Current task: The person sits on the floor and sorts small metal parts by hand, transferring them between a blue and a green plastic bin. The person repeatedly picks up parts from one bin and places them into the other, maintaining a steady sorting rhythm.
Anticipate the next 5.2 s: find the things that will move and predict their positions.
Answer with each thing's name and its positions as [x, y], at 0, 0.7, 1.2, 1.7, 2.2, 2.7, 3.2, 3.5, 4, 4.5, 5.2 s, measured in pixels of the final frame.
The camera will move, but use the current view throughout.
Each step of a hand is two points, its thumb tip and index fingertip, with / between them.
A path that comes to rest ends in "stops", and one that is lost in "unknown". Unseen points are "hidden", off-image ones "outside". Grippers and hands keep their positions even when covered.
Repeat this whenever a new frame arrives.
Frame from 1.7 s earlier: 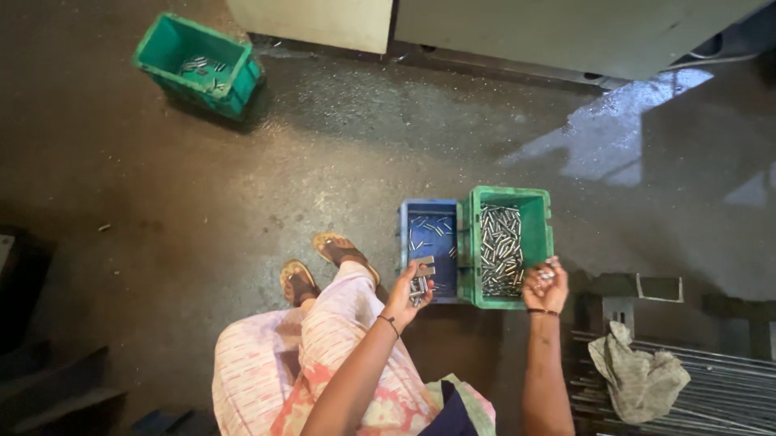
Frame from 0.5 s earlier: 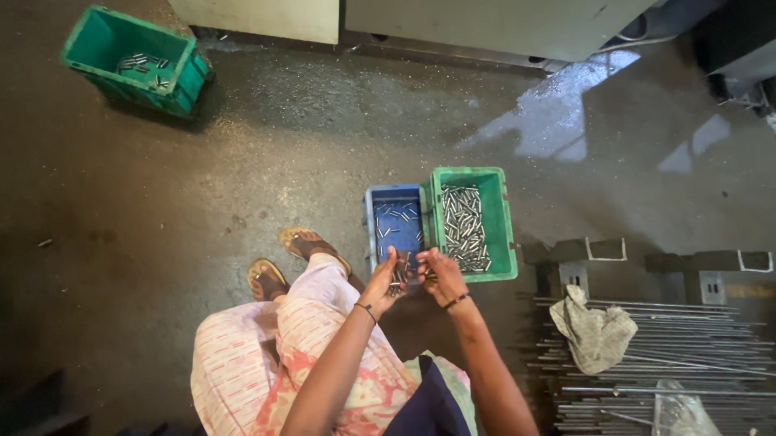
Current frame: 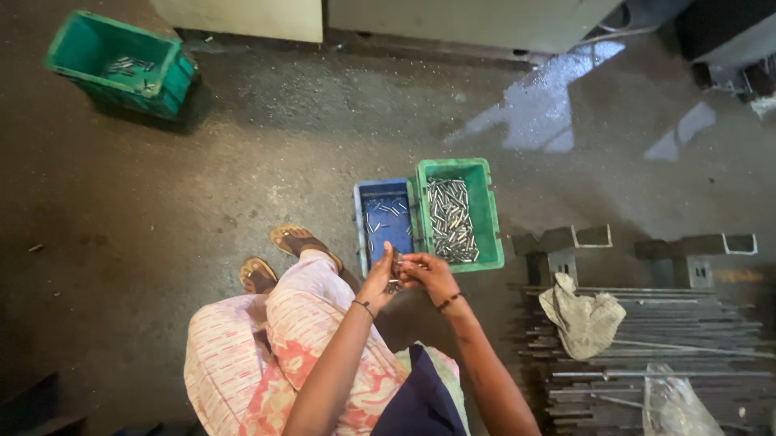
handful of small metal pins: [393, 282] [391, 282] [395, 286] [390, 281] [392, 286] [393, 284] [386, 276] [391, 280] [393, 281] [390, 284] [380, 272]
left hand: [387, 239]/[411, 255] [383, 242]/[403, 260] [390, 244]/[411, 260] [381, 243]/[397, 262] [383, 246]/[402, 262] [388, 241]/[407, 257] [373, 239]/[389, 258] [379, 242]/[395, 261] [382, 242]/[400, 261] [385, 241]/[404, 257] [364, 234]/[380, 252]
right hand: [408, 264]/[404, 259] [407, 262]/[401, 258] [405, 269]/[402, 263] [415, 262]/[406, 258] [399, 271]/[397, 266] [401, 264]/[399, 264] [428, 247]/[417, 245] [423, 257]/[413, 254] [409, 262]/[401, 263] [397, 263]/[394, 259] [411, 250]/[408, 239]

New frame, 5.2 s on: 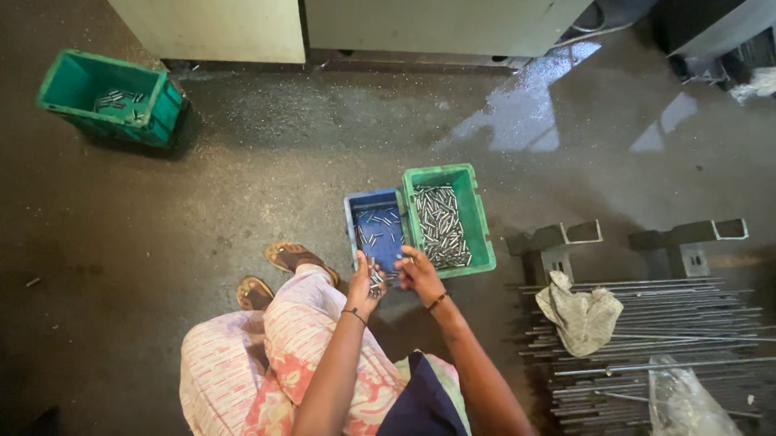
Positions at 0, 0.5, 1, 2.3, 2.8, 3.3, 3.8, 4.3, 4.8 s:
handful of small metal pins: [376, 282] [384, 295] [384, 295] [386, 295] [383, 296] [385, 294] [373, 284] [378, 278] [381, 280]
left hand: [357, 246]/[375, 262] [373, 251]/[393, 269] [377, 250]/[397, 265] [375, 250]/[393, 265] [378, 251]/[397, 266] [380, 252]/[393, 271] [359, 246]/[373, 263] [360, 248]/[382, 254] [362, 247]/[383, 256]
right hand: [405, 258]/[402, 247] [388, 280]/[385, 273] [391, 274]/[389, 267] [397, 275]/[395, 267] [390, 274]/[389, 269] [388, 273]/[392, 271] [385, 279]/[386, 278] [382, 294]/[386, 274] [393, 275]/[393, 263]

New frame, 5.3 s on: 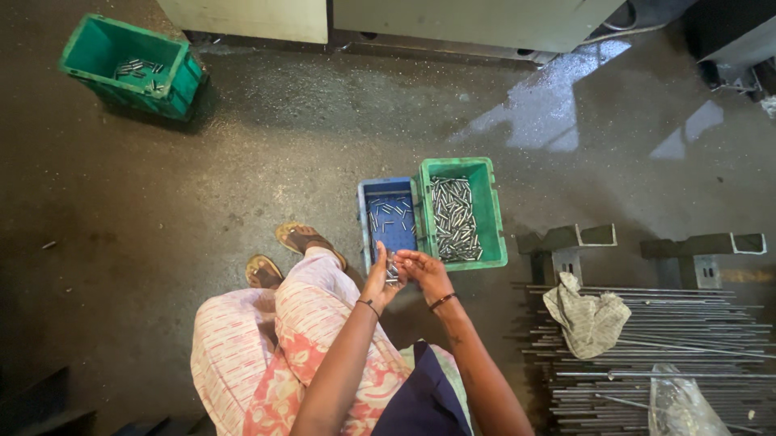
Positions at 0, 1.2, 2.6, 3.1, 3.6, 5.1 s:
left hand: [378, 239]/[401, 255] [386, 239]/[401, 256] [382, 237]/[404, 255] [374, 235]/[393, 254] [367, 234]/[385, 244] [367, 232]/[383, 244]
right hand: [406, 263]/[400, 254] [400, 260]/[400, 255] [399, 263]/[395, 257] [404, 270]/[396, 268] [394, 278]/[400, 274] [402, 259]/[401, 257]

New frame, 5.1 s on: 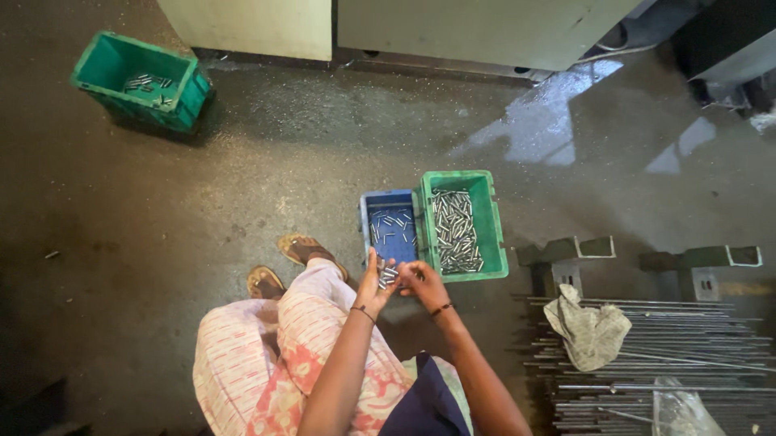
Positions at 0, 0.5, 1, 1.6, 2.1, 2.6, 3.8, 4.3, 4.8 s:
left hand: [369, 243]/[385, 255] [377, 245]/[394, 255] [376, 244]/[403, 256] [379, 245]/[400, 262] [370, 243]/[389, 259] [367, 239]/[387, 250] [381, 244]/[395, 261] [371, 237]/[397, 247] [369, 237]/[398, 246]
right hand: [403, 271]/[402, 269] [394, 284]/[400, 273] [399, 271]/[395, 266] [398, 271]/[393, 271] [401, 285]/[395, 283] [392, 271]/[394, 274] [397, 266]/[391, 271] [393, 274]/[399, 265] [389, 276]/[389, 272]

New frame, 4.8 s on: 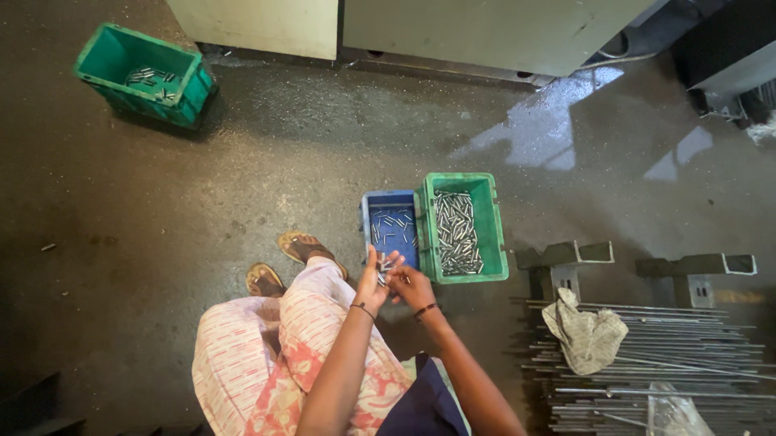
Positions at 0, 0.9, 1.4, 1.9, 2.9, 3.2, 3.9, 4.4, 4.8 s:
left hand: [370, 237]/[399, 246] [377, 241]/[401, 256] [362, 238]/[382, 244] [367, 241]/[394, 246] [379, 241]/[409, 251] [364, 237]/[395, 245] [367, 236]/[395, 243] [370, 239]/[403, 251] [375, 240]/[404, 254]
right hand: [388, 276]/[389, 272] [399, 272]/[396, 265] [414, 254]/[408, 247] [388, 271]/[390, 265] [395, 263]/[392, 258] [403, 262]/[396, 264] [381, 286]/[385, 274] [398, 265]/[390, 265] [399, 262]/[392, 265]

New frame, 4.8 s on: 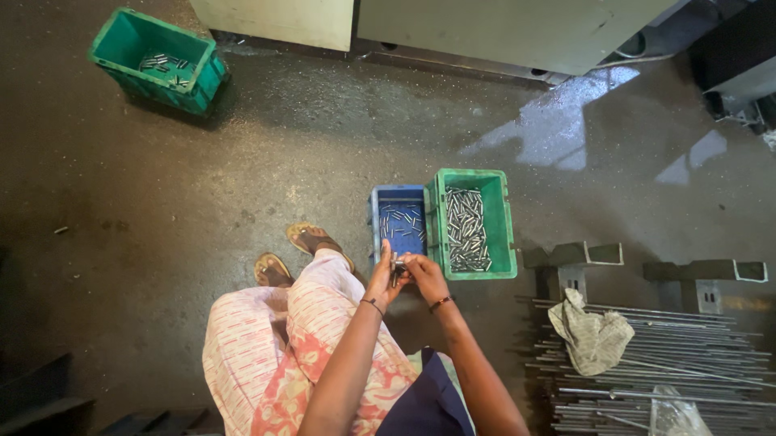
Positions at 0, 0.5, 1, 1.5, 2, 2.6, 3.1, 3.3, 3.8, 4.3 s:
left hand: [384, 234]/[412, 249] [380, 233]/[404, 248] [387, 233]/[405, 247] [384, 243]/[405, 259] [389, 243]/[403, 259] [386, 252]/[400, 263] [388, 254]/[415, 269] [392, 254]/[414, 270] [386, 247]/[409, 260] [385, 248]/[408, 264]
right hand: [407, 257]/[399, 259] [412, 260]/[403, 263] [394, 275]/[396, 285] [399, 272]/[396, 263] [415, 273]/[406, 270] [409, 273]/[406, 271] [400, 279]/[394, 274] [399, 279]/[397, 274] [414, 267]/[405, 272] [407, 276]/[403, 273]

